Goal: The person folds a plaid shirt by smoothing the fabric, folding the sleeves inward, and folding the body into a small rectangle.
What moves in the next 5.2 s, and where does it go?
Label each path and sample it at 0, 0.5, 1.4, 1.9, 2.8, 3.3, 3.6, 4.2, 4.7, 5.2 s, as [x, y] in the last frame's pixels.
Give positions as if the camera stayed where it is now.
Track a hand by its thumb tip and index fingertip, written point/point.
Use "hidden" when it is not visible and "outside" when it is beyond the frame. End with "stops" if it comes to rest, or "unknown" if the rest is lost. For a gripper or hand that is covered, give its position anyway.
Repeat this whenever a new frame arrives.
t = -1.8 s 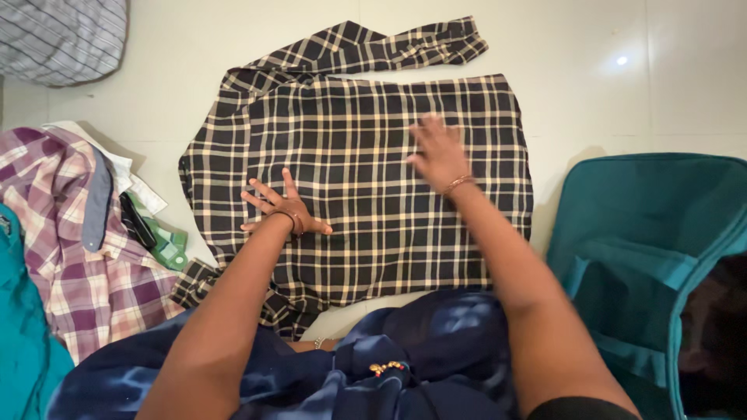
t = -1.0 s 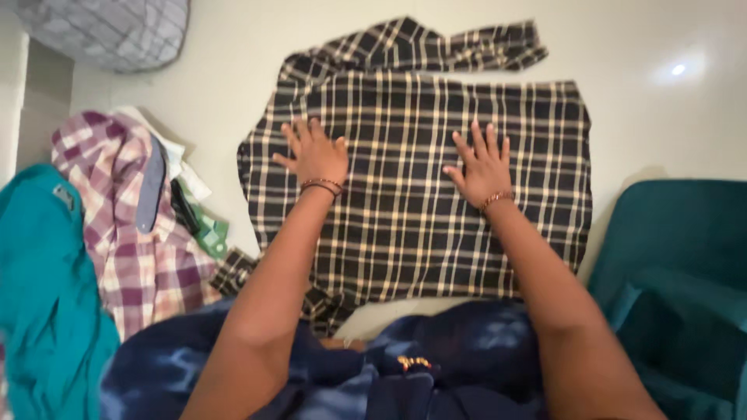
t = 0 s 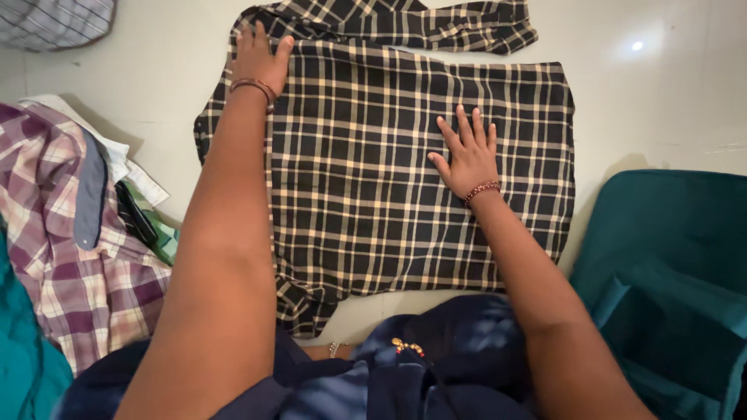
black and cream plaid shirt: [379, 167] [381, 159] [381, 158] [376, 151] [381, 150] [385, 152] [385, 149] [383, 142] [388, 140] [386, 136]
left hand: [287, 41]/[257, 22] [374, 150]/[358, 111] [367, 140]/[355, 104] [365, 133]/[352, 96] [367, 133]/[353, 95] [310, 161]/[293, 127] [313, 161]/[297, 125] [319, 155]/[303, 121] [309, 272]/[281, 250] [293, 250]/[287, 242]
right hand: [430, 154]/[440, 120] [375, 150]/[388, 108] [458, 167]/[467, 134] [391, 178]/[401, 136] [502, 141]/[526, 111] [509, 141]/[531, 112] [490, 140]/[518, 110] [515, 155]/[536, 127] [534, 215]/[571, 196] [532, 219]/[544, 219]

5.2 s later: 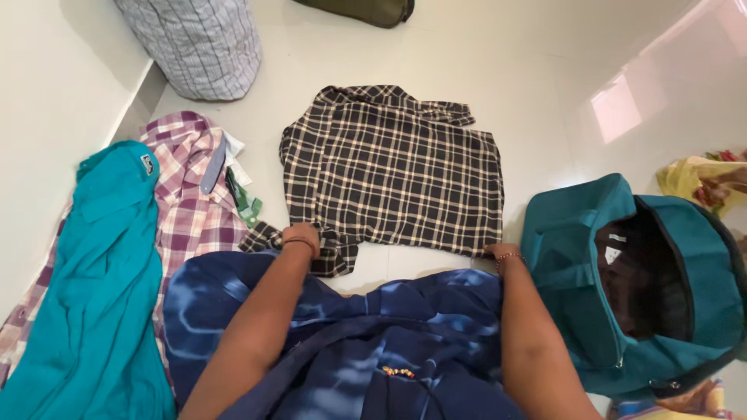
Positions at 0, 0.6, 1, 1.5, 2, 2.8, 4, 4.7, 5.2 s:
black and cream plaid shirt: [391, 175] [399, 179] [397, 194] [389, 187] [400, 188] [392, 187] stops
left hand: [313, 244]/[308, 241] [304, 244]/[290, 238] [263, 261]/[266, 245] [273, 154]/[279, 147] [321, 152]/[311, 124] [285, 188]/[280, 192] [276, 203]/[271, 193] [286, 217]/[282, 200] [259, 190]/[249, 183]
right hand: [481, 244]/[489, 249] [495, 246]/[496, 233] [495, 247]/[497, 256] [491, 235]/[488, 236] [485, 238]/[500, 234] [478, 238]/[492, 232] [482, 232]/[486, 236] stops

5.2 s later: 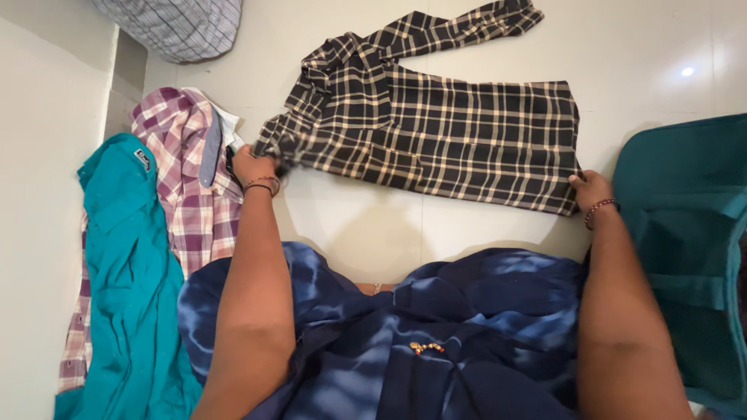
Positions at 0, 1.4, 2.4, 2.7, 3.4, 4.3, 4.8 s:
black and cream plaid shirt: [428, 128] [430, 125] [424, 142] stops
left hand: [277, 163]/[265, 156] [310, 128]/[305, 124] [322, 184]/[301, 190] [311, 155]/[298, 157] [321, 143]/[313, 141] [305, 198]/[296, 189] [299, 186]/[299, 184]
right hand: [569, 174]/[575, 178] [565, 156]/[563, 149] [563, 213]/[571, 207] [568, 198]/[569, 192] [568, 188]/[572, 181] [573, 218]/[572, 193] [570, 209]/[576, 195]

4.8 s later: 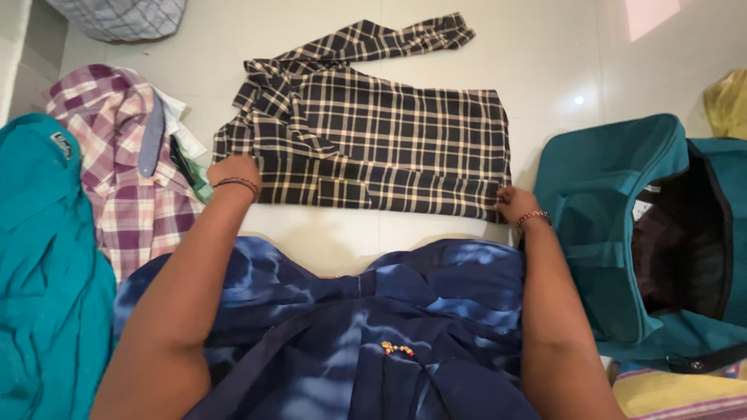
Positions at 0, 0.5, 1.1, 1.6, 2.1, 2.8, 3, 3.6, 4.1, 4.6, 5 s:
black and cream plaid shirt: [368, 140] [362, 141] [369, 140] [367, 133] [370, 132] [375, 125] [375, 126] [376, 127] [370, 125] stops
left hand: [247, 175]/[246, 173] [323, 154]/[329, 149] [328, 147]/[328, 143] [383, 185]/[390, 170] [386, 188]/[396, 163] [387, 183]/[399, 159] [390, 180]/[402, 156] [322, 182]/[307, 158] [284, 168]/[262, 148] stops
right hand: [494, 205]/[498, 194] [489, 190]/[488, 179] [503, 176]/[508, 173] [452, 171]/[453, 152] [449, 182]/[451, 153] [425, 177]/[426, 149] [429, 172]/[431, 145] [426, 169]/[427, 143] [409, 160]/[418, 134] [458, 158]/[465, 136] [473, 155]/[477, 152]

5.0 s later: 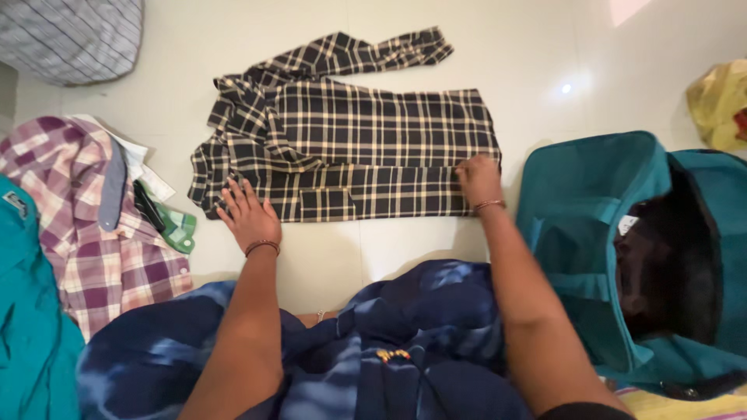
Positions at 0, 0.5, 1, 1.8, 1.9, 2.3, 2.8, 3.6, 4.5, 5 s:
black and cream plaid shirt: [348, 148] [352, 164] [337, 189] [330, 177] [331, 176] [321, 187] [336, 181] [321, 185] [344, 173] [346, 172]
left hand: [267, 199]/[244, 179] [261, 224]/[239, 197] [256, 248]/[248, 219] [274, 254]/[267, 253] [272, 254]/[266, 257] [271, 256]/[266, 254] [278, 235]/[270, 218] [267, 232]/[267, 208] [242, 222]/[243, 208] [240, 201]/[242, 194]
right hand: [459, 171]/[464, 167] [468, 228]/[474, 220] [448, 214]/[451, 211] [235, 139]/[240, 133] [227, 117]/[238, 114] [255, 125]/[258, 111] [352, 209]/[357, 204] [413, 124]/[422, 130] [481, 216]/[489, 203] [493, 210]/[484, 196]

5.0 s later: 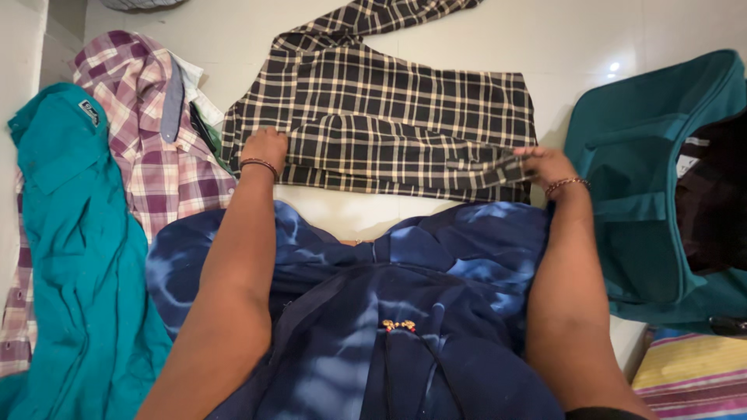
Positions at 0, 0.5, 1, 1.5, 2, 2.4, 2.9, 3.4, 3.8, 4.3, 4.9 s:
black and cream plaid shirt: [379, 123] [379, 125] [377, 128] [371, 126] [367, 127] [369, 125] [370, 122] [363, 114] [367, 116] [375, 107] [368, 102]
left hand: [276, 148]/[278, 143] [260, 168]/[263, 166] [262, 170]/[263, 164] [318, 148]/[321, 136] [317, 136]/[311, 141] [311, 134]/[308, 141] [321, 163]/[325, 129] [304, 171]/[324, 133] [299, 154]/[275, 111] [303, 157]/[288, 102] [293, 164]/[289, 107]
right hand: [524, 166]/[515, 153] [514, 182]/[507, 170] [517, 165]/[522, 166] [378, 139]/[379, 132] [340, 132]/[341, 131] [351, 131]/[354, 131] [341, 158]/[329, 127] [353, 84]/[372, 49] [361, 123]/[369, 93] [383, 113]/[387, 91] [317, 144]/[327, 108]

